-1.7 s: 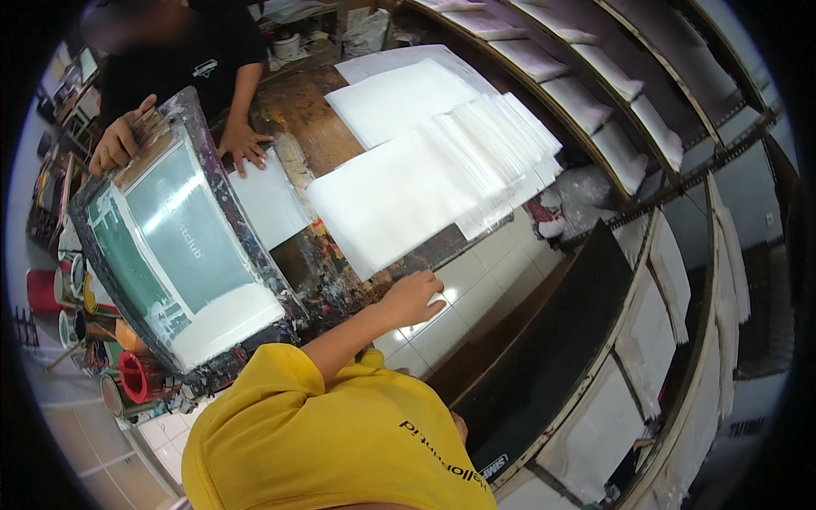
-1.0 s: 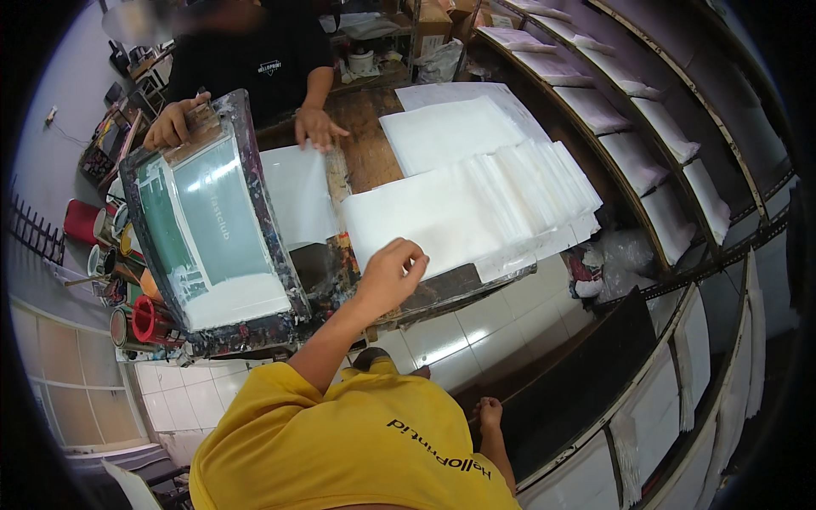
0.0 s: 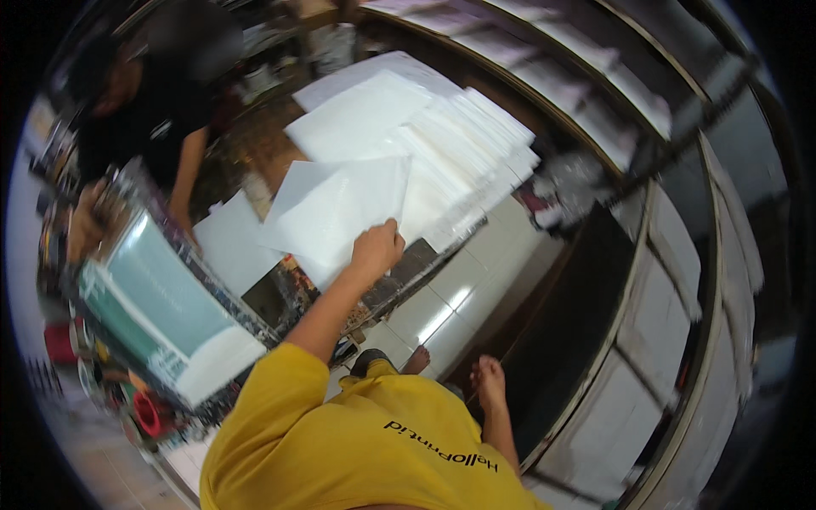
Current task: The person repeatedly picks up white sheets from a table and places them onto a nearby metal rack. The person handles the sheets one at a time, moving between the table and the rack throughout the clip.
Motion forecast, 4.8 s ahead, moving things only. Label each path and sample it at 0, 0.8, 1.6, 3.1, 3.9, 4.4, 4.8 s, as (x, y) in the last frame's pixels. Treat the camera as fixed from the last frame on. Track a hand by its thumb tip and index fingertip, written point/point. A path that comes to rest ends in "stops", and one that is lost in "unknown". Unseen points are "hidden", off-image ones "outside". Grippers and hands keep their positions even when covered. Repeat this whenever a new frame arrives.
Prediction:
white printed plastic sheet: (338, 210) (483, 467) outside hidden hidden hidden outside
white printed plastic sheet: hidden hidden hidden (245, 248) (278, 220) (295, 218) (379, 253)
left hand: (397, 234)/(389, 235) (434, 455)/(430, 448) (294, 409)/(289, 410) (397, 389)/(394, 385) (377, 219)/(364, 210) (382, 214)/(370, 207) (421, 301)/(411, 296)
right hand: (482, 357)/(479, 359) (488, 463)/(493, 455) outside (513, 494)/(517, 487) (469, 422)/(469, 417) (435, 437)/(436, 433) (433, 413)/(442, 406)

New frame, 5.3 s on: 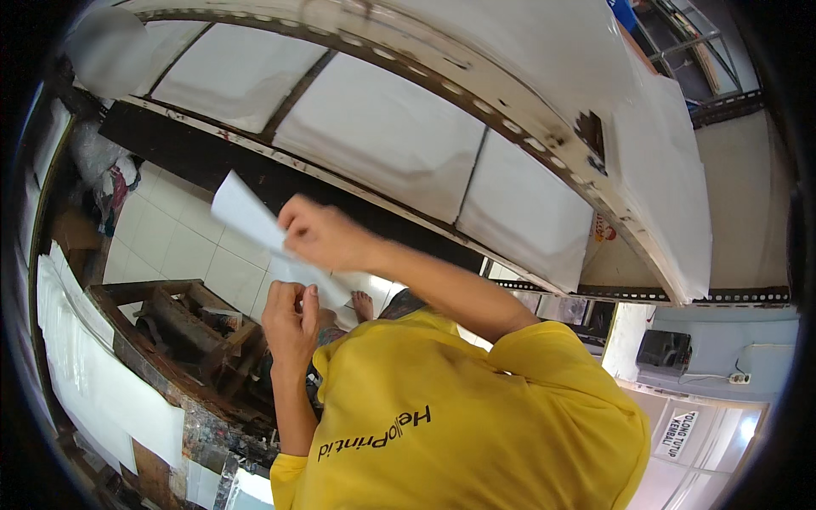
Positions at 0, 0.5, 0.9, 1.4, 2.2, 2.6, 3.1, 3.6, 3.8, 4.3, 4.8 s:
white printed plastic sheet: (270, 233) (483, 191) (514, 212) (519, 211) hidden hidden hidden (488, 184) stops
white printed plastic sheet: hidden hidden hidden hidden (198, 496) (198, 496) (170, 429) (146, 399) (146, 324) (206, 180) (391, 122)
left hand: (311, 289)/(303, 297) (334, 302)/(327, 306) (334, 323)/(328, 325) (327, 330)/(323, 333) (203, 323)/(205, 325) (129, 392)/(137, 395) (111, 365)/(124, 377) (118, 356)/(125, 360) (162, 301)/(164, 311) (209, 262)/(207, 276) (270, 313)/(276, 324)
right hand: (289, 246)/(288, 227) (572, 208)/(576, 205) (585, 236)/(591, 233) (590, 233)/(597, 230) (251, 164)/(245, 158) (204, 250)/(201, 245) (223, 254)/(221, 249) (189, 282)/(189, 272) (164, 288)/(167, 273) (229, 139)/(228, 131) (501, 65)/(504, 63)

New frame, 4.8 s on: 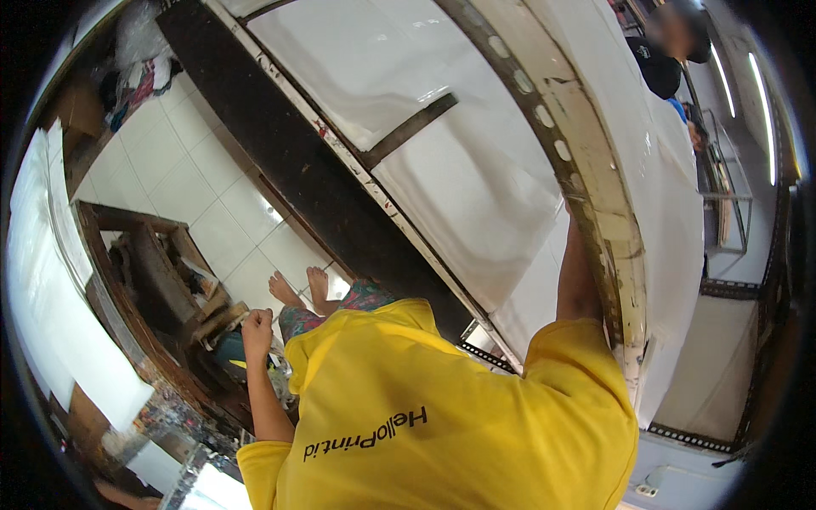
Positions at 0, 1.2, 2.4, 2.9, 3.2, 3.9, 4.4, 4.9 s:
white printed plastic sheet: (469, 191) (315, 63) (315, 63) (315, 63) (315, 63) (315, 63) hidden hidden
white printed plastic sheet: hidden (152, 475) (152, 475) (152, 475) (139, 403) (106, 229) (334, 95) (472, 196)
left hand: (267, 310)/(268, 321) (191, 292)/(194, 292) (136, 325)/(141, 326) (75, 358)/(81, 371) (91, 324)/(98, 340) (169, 245)/(166, 250) (206, 242)/(197, 252) (215, 242)/(206, 248)
right hand: (570, 174)/(572, 173) (511, 89)/(509, 83) (210, 194)/(212, 195) (216, 199)/(217, 200) (219, 201)/(219, 201) (150, 233)/(144, 215) (463, 115)/(470, 104) (529, 254)/(537, 252)

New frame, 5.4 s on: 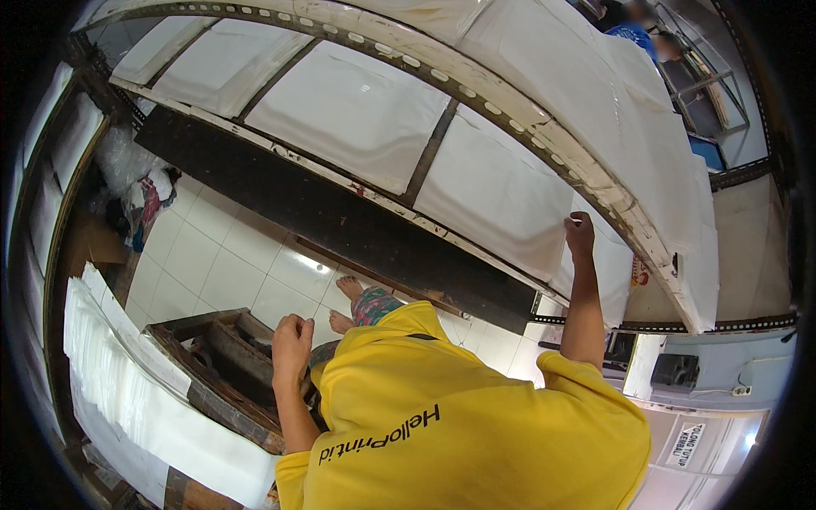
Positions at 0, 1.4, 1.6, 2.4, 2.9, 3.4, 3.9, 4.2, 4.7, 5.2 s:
white printed plastic sheet: (497, 191) (456, 193) stops
left hand: (310, 321)/(302, 327) (274, 355)/(272, 358) (257, 371)/(256, 373) (222, 373)/(204, 377) (221, 371)/(204, 378) (193, 384)/(195, 376) (195, 399)/(195, 384) (190, 400)/(191, 385) (193, 397)/(193, 389) (190, 409)/(188, 401)
right hand: (567, 220)/(573, 215) (335, 88)/(345, 65) (333, 93)/(348, 72) (321, 113)/(337, 85) (324, 96)/(338, 76) (147, 236)/(151, 232) (118, 297)/(123, 296) (115, 312)/(120, 313) (114, 313)/(118, 317) (109, 325)/(114, 330)

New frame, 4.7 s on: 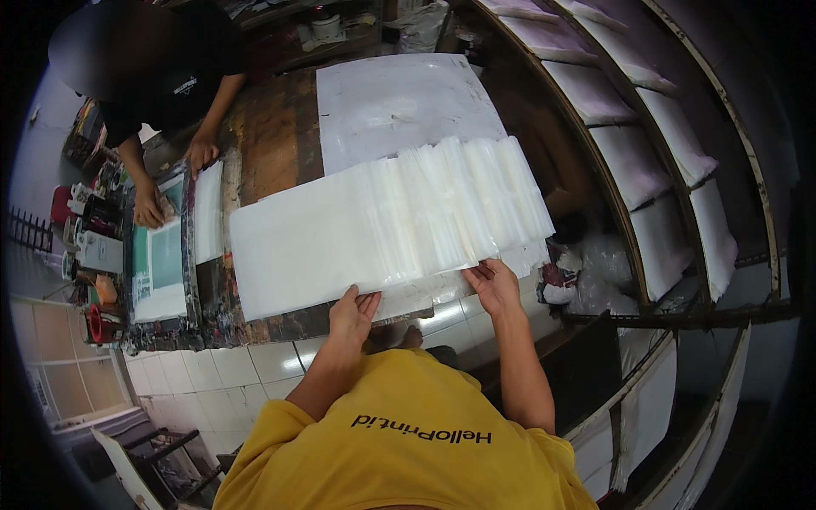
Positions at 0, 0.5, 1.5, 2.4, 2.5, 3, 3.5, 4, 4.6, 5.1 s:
fanned stack of white sheets: (389, 223) (386, 205) (363, 167) (376, 159) stops
white printed plastic sheet: (209, 212) (209, 212) (209, 212) (209, 212) (209, 212) (287, 257) (310, 221) (401, 350) (374, 457) outside
left hand: (353, 286)/(361, 284) (348, 267)/(357, 266) (340, 212)/(350, 215) (365, 298)/(364, 289) (366, 306)/(366, 296) (353, 293)/(341, 287) (344, 278)/(335, 273) (363, 415)/(364, 407) (334, 435)/(336, 430) (312, 354)/(313, 347)
right hand: (486, 259)/(480, 256) (483, 240)/(475, 239) (472, 195)/(463, 197) (475, 311)/(473, 305) (467, 327)/(466, 322) (447, 344)/(444, 339) (420, 360)/(417, 353) (363, 435)/(379, 422) (371, 462)/(377, 455) outside

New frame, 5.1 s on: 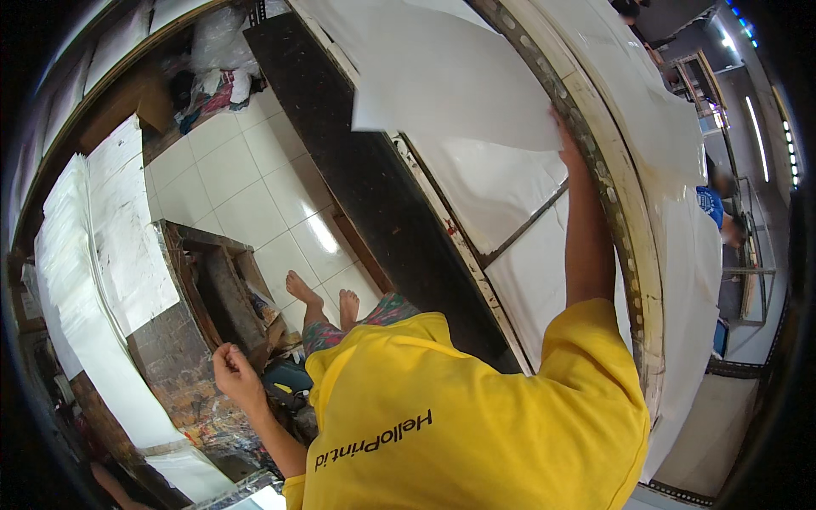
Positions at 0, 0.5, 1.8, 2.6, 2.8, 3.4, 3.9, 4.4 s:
white printed plastic sheet: (453, 89) (483, 153) (479, 142) stops
white printed plastic sheet: hidden hidden (186, 476) (186, 476) (186, 476) (151, 406) (187, 303) (250, 175)
left hand: (231, 347)/(230, 346) (219, 349)/(217, 350) (230, 342)/(229, 346) (222, 343)/(220, 344) (200, 351)/(193, 352) (165, 358)/(161, 364) (251, 289)/(242, 284) (255, 264)/(247, 251)
right hand: (553, 108)/(555, 108) (579, 158)/(579, 164) (436, 94)/(428, 86) (318, 261)/(321, 262) (305, 252)/(309, 253) (294, 267)/(296, 266) (234, 270)/(236, 258) (323, 133)/(322, 121)

